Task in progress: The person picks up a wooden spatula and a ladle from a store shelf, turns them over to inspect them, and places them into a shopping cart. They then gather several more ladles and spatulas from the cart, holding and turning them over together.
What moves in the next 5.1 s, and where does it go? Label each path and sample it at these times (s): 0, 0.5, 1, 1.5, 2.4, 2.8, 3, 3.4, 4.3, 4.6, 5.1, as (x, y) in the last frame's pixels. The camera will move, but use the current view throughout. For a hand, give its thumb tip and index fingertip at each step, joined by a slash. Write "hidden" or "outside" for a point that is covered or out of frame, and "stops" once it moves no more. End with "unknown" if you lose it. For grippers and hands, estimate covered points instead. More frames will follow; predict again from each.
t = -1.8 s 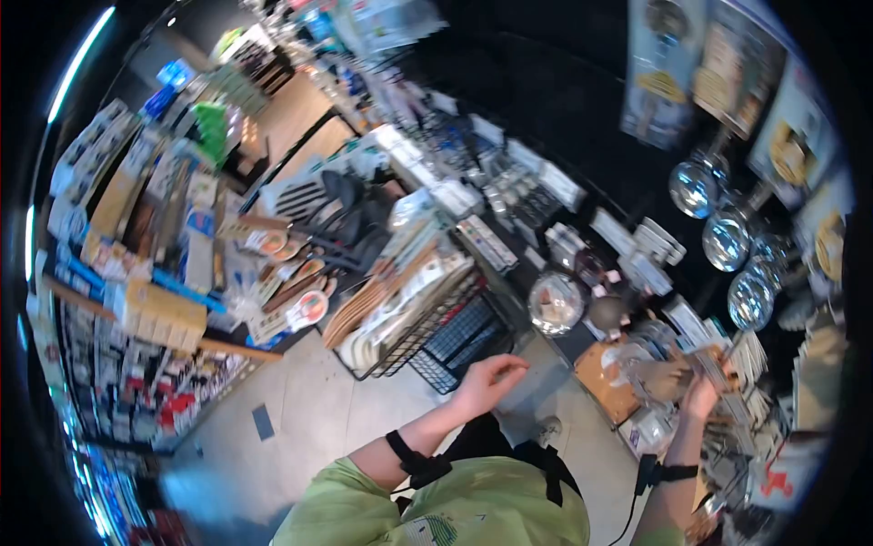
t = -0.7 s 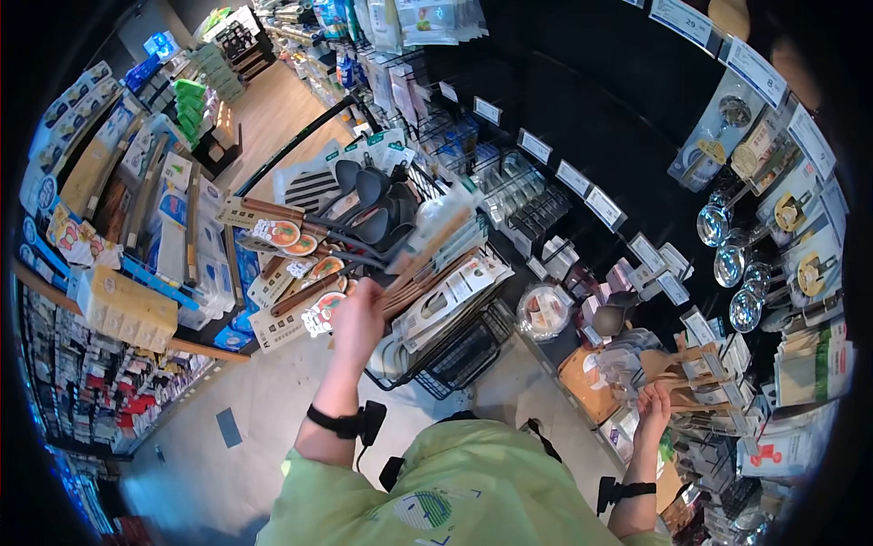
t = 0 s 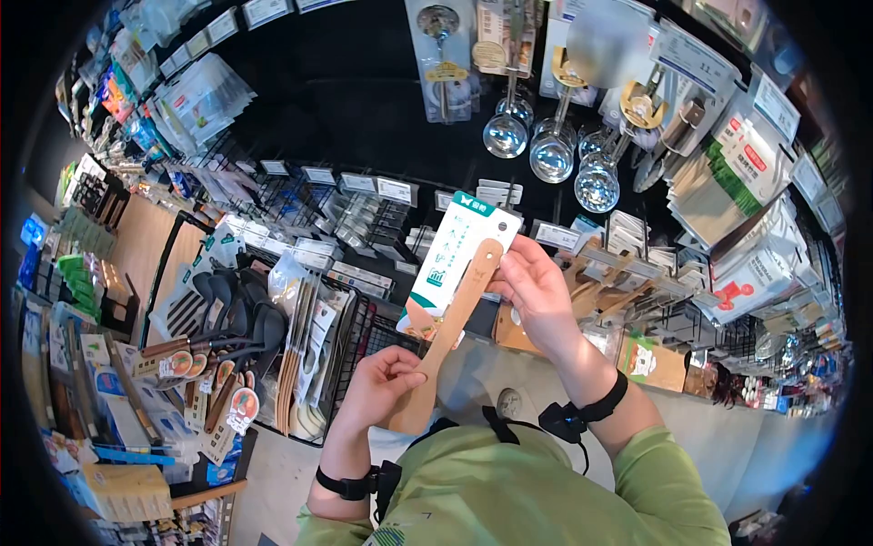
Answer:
wooden spatula on white and green card: (453, 322) (530, 317) (580, 305) (591, 274) hidden hidden hidden hidden hidden hidden hidden
wooden spatula on white and green card: hidden hidden hidden hidden hidden hidden (287, 340) (289, 342) (476, 313) (504, 313) (565, 321)
left hand: (422, 378)/(419, 368) (495, 341)/(483, 308) (562, 280)/(560, 277) (574, 248)/(571, 245) (558, 265)/(555, 259) (349, 356)/(344, 351) (282, 381)/(265, 377) (282, 381)/(276, 378) (441, 376)/(446, 373) (464, 373)/(469, 369) (548, 304)/(547, 295)
right hand: (507, 259)/(495, 238) (559, 294)/(555, 285) (594, 283)/(591, 279) (598, 263)/(600, 256) (610, 256)/(613, 241) (541, 308)/(536, 308) (498, 316)/(493, 317) (484, 334)/(478, 335) (518, 250)/(505, 235) (553, 253)/(535, 244) (566, 317)/(560, 309)

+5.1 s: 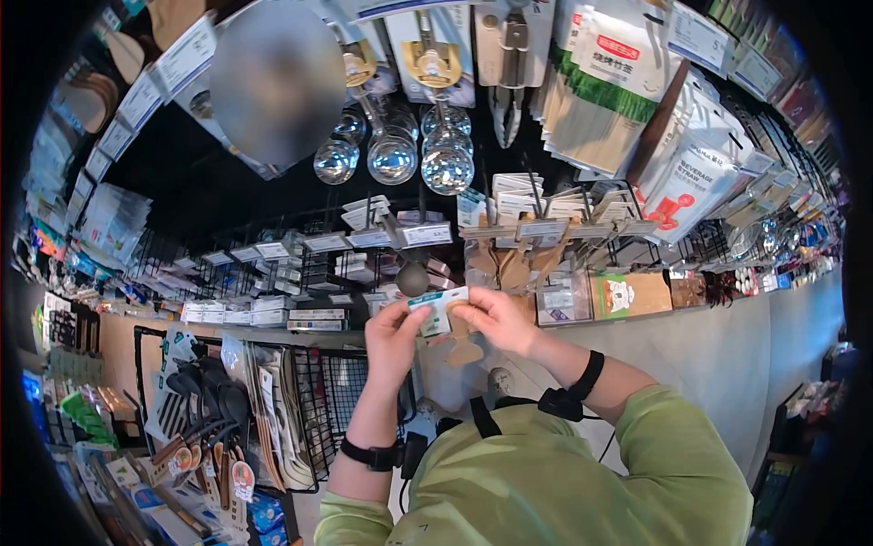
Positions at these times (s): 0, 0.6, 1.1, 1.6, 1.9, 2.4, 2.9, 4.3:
wooden spatula on white and green card: (457, 322) (491, 251) (486, 246) (477, 235) hidden hidden hidden hidden
wooden spatula on white and green card: hidden hidden hidden hidden hidden hidden (254, 415) (352, 377)
left hand: (428, 314)/(425, 304) (464, 238)/(467, 235) (456, 224)/(451, 221) (454, 221)/(445, 219) (447, 246)/(448, 244) (262, 427)/(254, 421) (260, 445)/(258, 446) (343, 435)/(354, 436)
right hand: (458, 317)/(450, 310) (494, 245)/(494, 236) (492, 240)/(493, 225) (491, 228)/(493, 218) (497, 233)/(496, 220) (488, 294)/(486, 296) (457, 320)/(454, 321) (356, 311)/(350, 301)

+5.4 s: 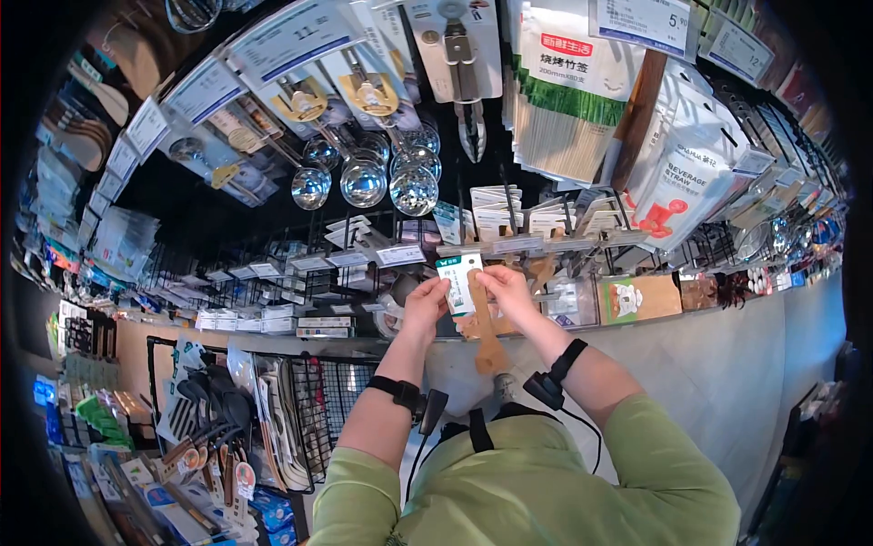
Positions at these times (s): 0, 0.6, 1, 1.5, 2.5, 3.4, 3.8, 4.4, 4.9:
wooden spatula on white and green card: (479, 306) (463, 263) (457, 251) hidden hidden hidden hidden hidden hidden
wooden spatula on white and green card: hidden hidden hidden hidden (256, 425) (261, 396) (298, 391) (386, 355) (464, 296)
left hand: (447, 281)/(451, 279) (434, 254)/(435, 248) (439, 242)/(435, 240) (438, 269)/(438, 263) (263, 453)/(259, 455) (260, 448)/(267, 444) (292, 435)/(304, 436) (368, 369)/(368, 348) (441, 293)/(444, 287)
right hand: (480, 275)/(477, 273) (478, 256)/(474, 248) (475, 252)/(474, 239) (474, 243)/(476, 235) (417, 339)/(416, 342) (288, 358)/(287, 348) (299, 337)/(302, 328) (395, 353)/(394, 344) (473, 283)/(474, 279)

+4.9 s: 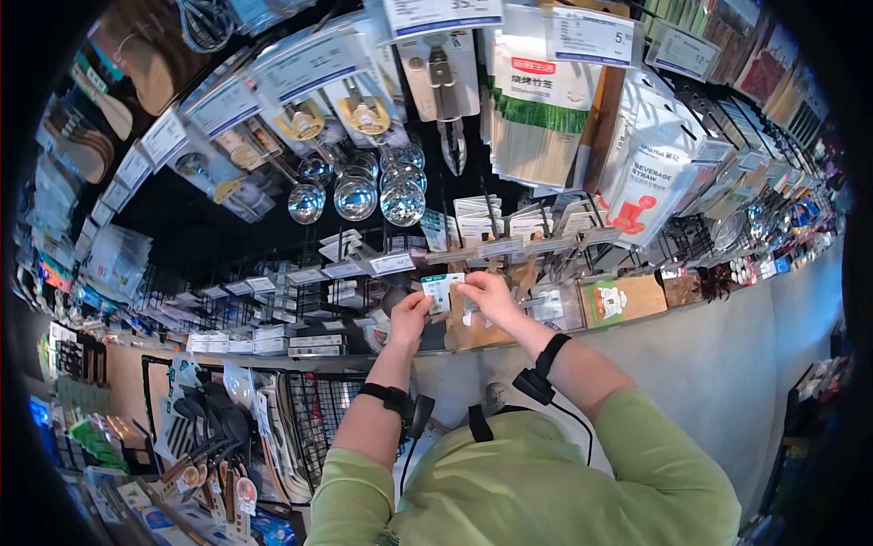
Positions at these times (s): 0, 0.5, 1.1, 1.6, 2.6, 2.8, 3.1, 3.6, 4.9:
wooden spatula on white and green card: (453, 300) (452, 271) (446, 266) hidden hidden hidden hidden hidden hidden
wooden spatula on white and green card: hidden hidden hidden hidden (248, 443) (238, 447) (217, 424) (244, 417) (460, 299)
left hand: (431, 299)/(433, 293) (421, 268)/(422, 264) (420, 263)/(420, 257) (413, 303)/(412, 296) (258, 466)/(257, 463) (248, 472)/(244, 469) (230, 465)/(233, 461) (255, 457)/(264, 458) (435, 284)/(440, 282)
right hand: (460, 288)/(461, 284) (461, 261)/(463, 253) (459, 252)/(458, 245) (462, 251)/(461, 239) (356, 380)/(354, 381) (343, 386)/(342, 386) (269, 389)/(269, 386) (227, 374)/(229, 370) (465, 285)/(465, 278)

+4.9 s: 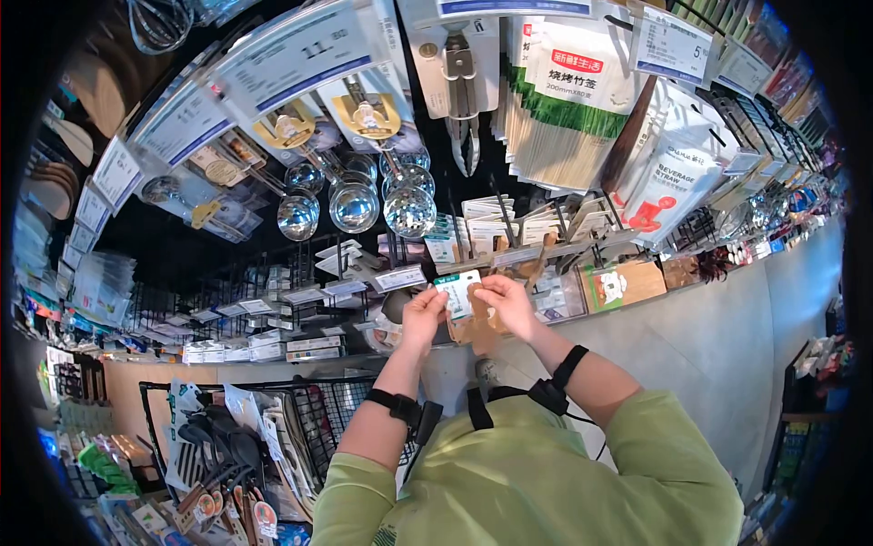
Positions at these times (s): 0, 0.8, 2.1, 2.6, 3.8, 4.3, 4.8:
wooden spatula on white and green card: (473, 308) (458, 268) hidden hidden hidden hidden hidden
wooden spatula on white and green card: hidden hidden (244, 469) (244, 480) (433, 396) (585, 399) (662, 399)
left hand: (446, 294)/(451, 291) (432, 256)/(433, 254) (268, 478)/(260, 475) (270, 493)/(268, 489) (422, 381)/(427, 356) (553, 373)/(561, 364) (627, 380)/(639, 366)
right hand: (478, 293)/(477, 285) (469, 264)/(469, 254) (408, 347)/(407, 350) (397, 367)/(396, 369) (463, 370)/(459, 352) (583, 379)/(585, 360) (653, 383)/(651, 370)

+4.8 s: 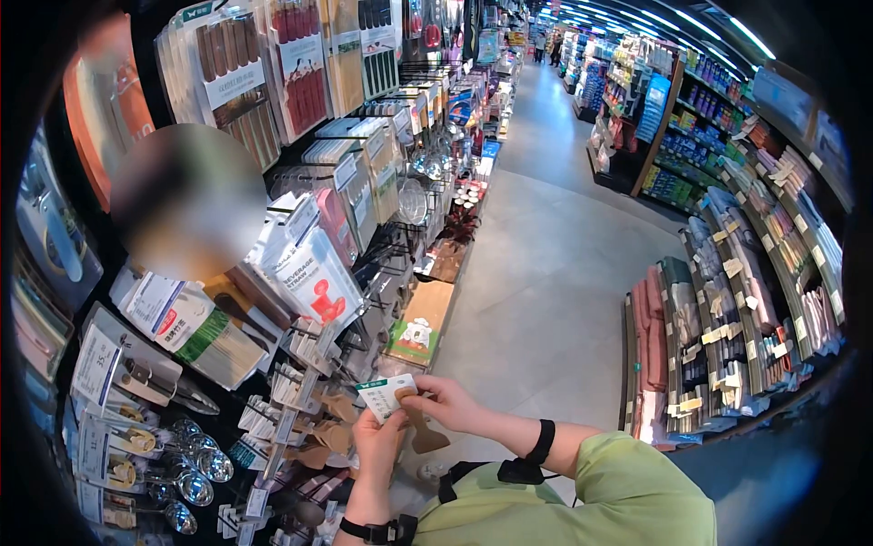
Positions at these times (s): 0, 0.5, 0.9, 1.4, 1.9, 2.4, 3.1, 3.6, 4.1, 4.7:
wooden spatula on white and green card: (409, 407) (342, 432) (309, 462) (293, 468) (291, 470) (281, 465) hidden hidden hidden hidden
left hand: (402, 413)/(398, 398) (326, 440)/(324, 434) (298, 471)/(299, 468) (282, 480)/(284, 479) (278, 479)/(275, 474) (261, 471)/(262, 469) (291, 512)/(289, 507) outside outside unknown
right hand: (408, 399)/(401, 393) (344, 425)/(339, 420) (307, 456)/(305, 455) (291, 460)/(288, 461) (286, 459)/(280, 454) (280, 455)/(274, 450) (276, 451)/(270, 447) (317, 487)/(325, 488) outside outside/(369, 545)

